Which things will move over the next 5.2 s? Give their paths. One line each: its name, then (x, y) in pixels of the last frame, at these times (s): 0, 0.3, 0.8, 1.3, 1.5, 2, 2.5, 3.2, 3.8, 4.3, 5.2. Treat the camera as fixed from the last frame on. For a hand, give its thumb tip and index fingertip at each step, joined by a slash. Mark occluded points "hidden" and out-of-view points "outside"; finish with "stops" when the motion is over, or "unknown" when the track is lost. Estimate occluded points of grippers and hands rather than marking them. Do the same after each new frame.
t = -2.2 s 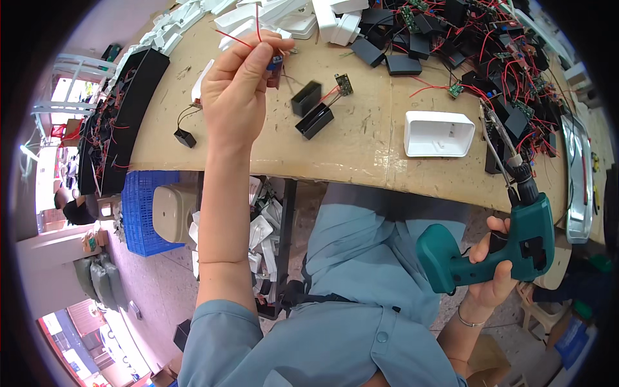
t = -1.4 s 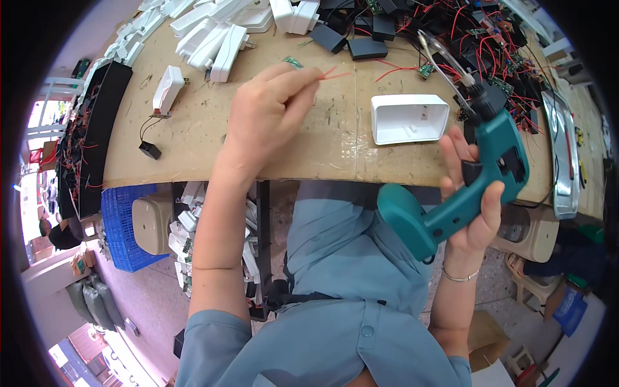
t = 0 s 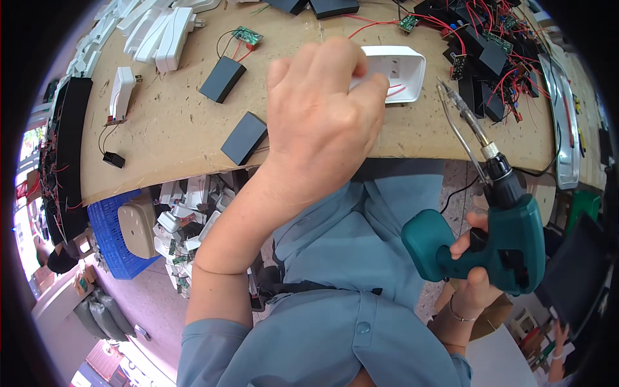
teal soldering gun: (498, 242) (482, 232) (479, 221) (476, 210) (477, 207) (477, 207) (476, 208) (478, 214) (503, 245) (503, 242) (490, 233)
white plastic casing: (389, 74) (389, 75) (394, 75) (389, 73) (392, 74) (392, 74) (392, 74) (393, 74) (387, 72) (373, 73) (394, 73)
black box wired to circuit board: (245, 138) (247, 140) (252, 138) (250, 139) (254, 136) (252, 138) (251, 139) (252, 138) (251, 139) (254, 139) (259, 139)
left hand: (370, 97)/(373, 83) (369, 84)/(364, 80) (386, 65)/(390, 54) (386, 60)/(395, 44) (383, 65)/(391, 49) (385, 60)/(394, 45) (386, 58)/(395, 45) (375, 63)/(381, 50) (379, 117)/(384, 96) (391, 133)/(398, 119) (371, 82)/(370, 71)
right hand: (479, 276)/(499, 207) (460, 268)/(474, 208) (450, 248)/(468, 197) (446, 238)/(469, 189) (446, 235)/(468, 187) (442, 235)/(463, 195) (442, 237)/(468, 189) (446, 244)/(470, 193) (477, 272)/(506, 213) (479, 270)/(508, 212) (460, 266)/(474, 208)

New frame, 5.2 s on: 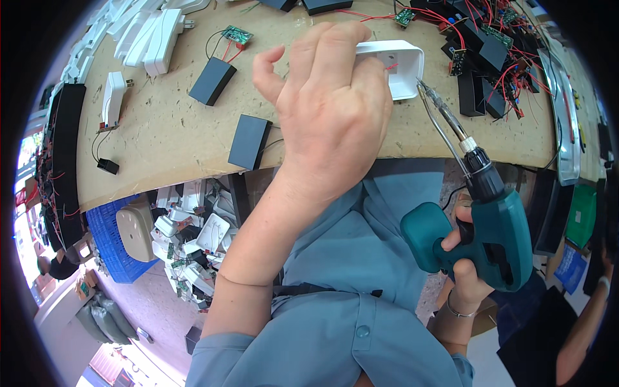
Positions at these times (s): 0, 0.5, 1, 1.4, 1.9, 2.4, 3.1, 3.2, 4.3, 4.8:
teal soldering gun: (491, 234) (488, 211) (487, 196) (490, 196) (490, 196) (488, 200) (486, 203) (486, 204) (503, 229) (506, 234)
white plastic casing: (390, 70) (385, 69) (386, 67) (388, 67) (387, 67) (386, 67) (385, 67) (386, 67) (370, 57) (400, 76)
left hand: (366, 79)/(364, 68) (356, 74)/(355, 74) (356, 75)/(353, 80) stops
right hand: (461, 269)/(475, 208) (462, 244)/(472, 190) (459, 229)/(471, 180) (460, 228)/(473, 183) (456, 228)/(472, 186) (454, 231)/(470, 185) (452, 233)/(467, 187) (451, 235)/(468, 189) (477, 261)/(501, 197) (487, 264)/(509, 202)

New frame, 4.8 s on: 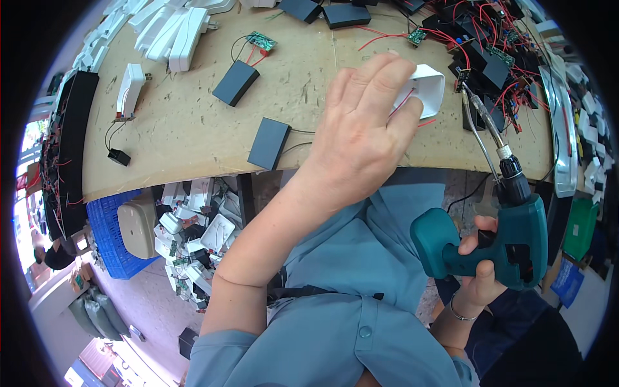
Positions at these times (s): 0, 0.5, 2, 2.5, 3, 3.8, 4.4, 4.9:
teal soldering gun: (503, 240) (504, 241) (501, 233) (503, 236) (505, 238) (382, 152) (434, 181) (489, 188)
white plastic casing: (411, 93) (397, 93) (174, 104) stops
black box wired to circuit board: (269, 143) (262, 145) hidden (136, 132) stops
white plastic casing: hidden hidden (186, 9) (379, 98) (375, 106) stops
black box wired to circuit board: (236, 83) (236, 83) (236, 83) (236, 83) (238, 91) (257, 133) (265, 107) (270, 121)
left hand: (400, 125)/(410, 106) (376, 124)/(394, 100) (192, 40)/(191, 32) (363, 145)/(368, 136) (252, 46)/(254, 18) (250, 130)/(239, 102) (353, 166)/(354, 146) (371, 154)/(378, 146)
right hand: (485, 267)/(506, 211) (490, 265)/(505, 213) (489, 254)/(506, 204) unknown

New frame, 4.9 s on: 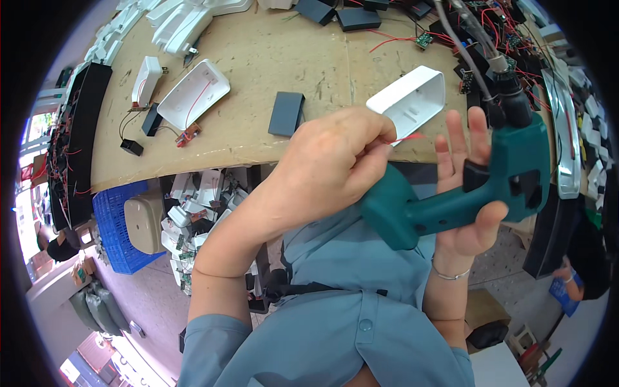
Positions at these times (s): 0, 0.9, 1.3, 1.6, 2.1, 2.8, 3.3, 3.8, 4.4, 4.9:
teal soldering gun: (493, 179) (468, 160) (469, 156) (497, 179) (479, 237) (476, 215) stops
white plastic casing: (408, 102) (408, 102) (408, 102) (386, 95) (396, 93) stops
left hand: (382, 146)/(388, 139) (384, 146)/(390, 136) (385, 130)/(389, 122) (381, 125)/(384, 117) (377, 103)/(375, 102) (371, 104)/(370, 99) (374, 107)/(373, 103) (378, 106)/(379, 99) (383, 107)/(385, 100) (385, 106)/(388, 98)
right hand: (506, 210)/(476, 121) (497, 186)/(449, 114) (495, 183)/(449, 112) (508, 219)/(478, 142) (457, 271)/(467, 218) (456, 242)/(470, 195) (457, 240)/(474, 201) (453, 242)/(471, 201) (453, 247)/(476, 196) (452, 244)/(476, 195)

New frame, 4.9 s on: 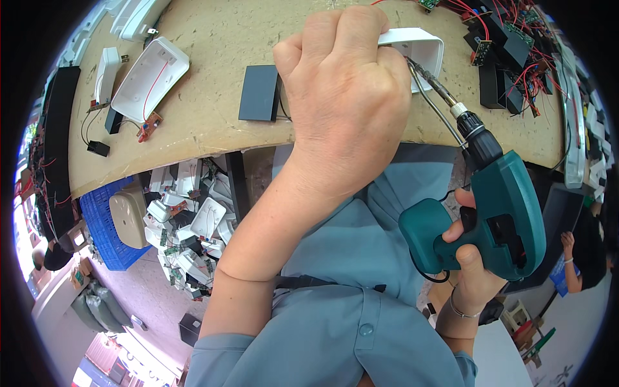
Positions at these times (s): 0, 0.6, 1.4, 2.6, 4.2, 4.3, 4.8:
teal soldering gun: (494, 211) (498, 215) (503, 239) (504, 219) (502, 201) stops
left hand: (385, 75)/(389, 65) (389, 73)/(393, 62) (392, 77)/(401, 65) (381, 67)/(383, 72) (368, 59)/(369, 56) (370, 59)/(371, 58) (379, 60)/(377, 57)
right hand: (465, 248)/(488, 184) (469, 252)/(492, 188) (479, 276)/(499, 206) (478, 258)/(487, 192) (471, 238)/(491, 177) stops

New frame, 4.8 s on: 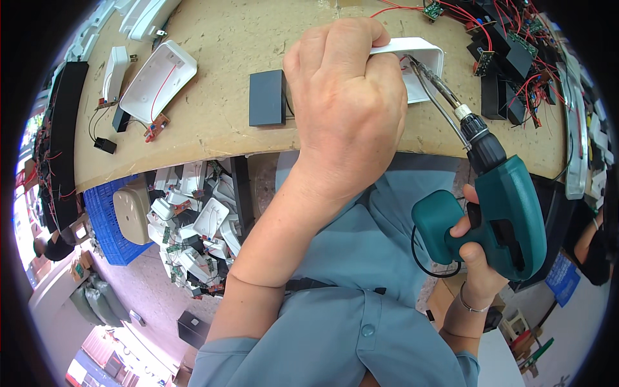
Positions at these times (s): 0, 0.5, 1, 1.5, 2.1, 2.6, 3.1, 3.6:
teal soldering gun: (498, 213) (497, 232) (518, 248) (525, 235) (522, 232) (523, 237) (527, 247) (531, 259)
white plastic casing: (401, 70) (400, 68) (371, 44) hidden (99, 101) stops
black box wired to circuit board: (267, 98) (269, 98) (239, 104) (89, 171) (95, 146) stops
white plastic casing: hidden hidden hidden (157, 13) (159, 3) (341, 46) (409, 86) (390, 84)
circuit board with red wires: (433, 11) (433, 11) (433, 11) (433, 11) (433, 11) (433, 11) (433, 11) (463, 38)
left hand: (381, 71)/(379, 68) (376, 73)/(374, 72) (345, 55)/(338, 50) unknown
right hand: (465, 248)/(492, 184) (464, 266)/(486, 203) (498, 277)/(521, 211) (511, 268)/(527, 204) (509, 267)/(528, 201) (516, 270)/(527, 205) (516, 277)/(532, 219) (522, 286)/(537, 231)

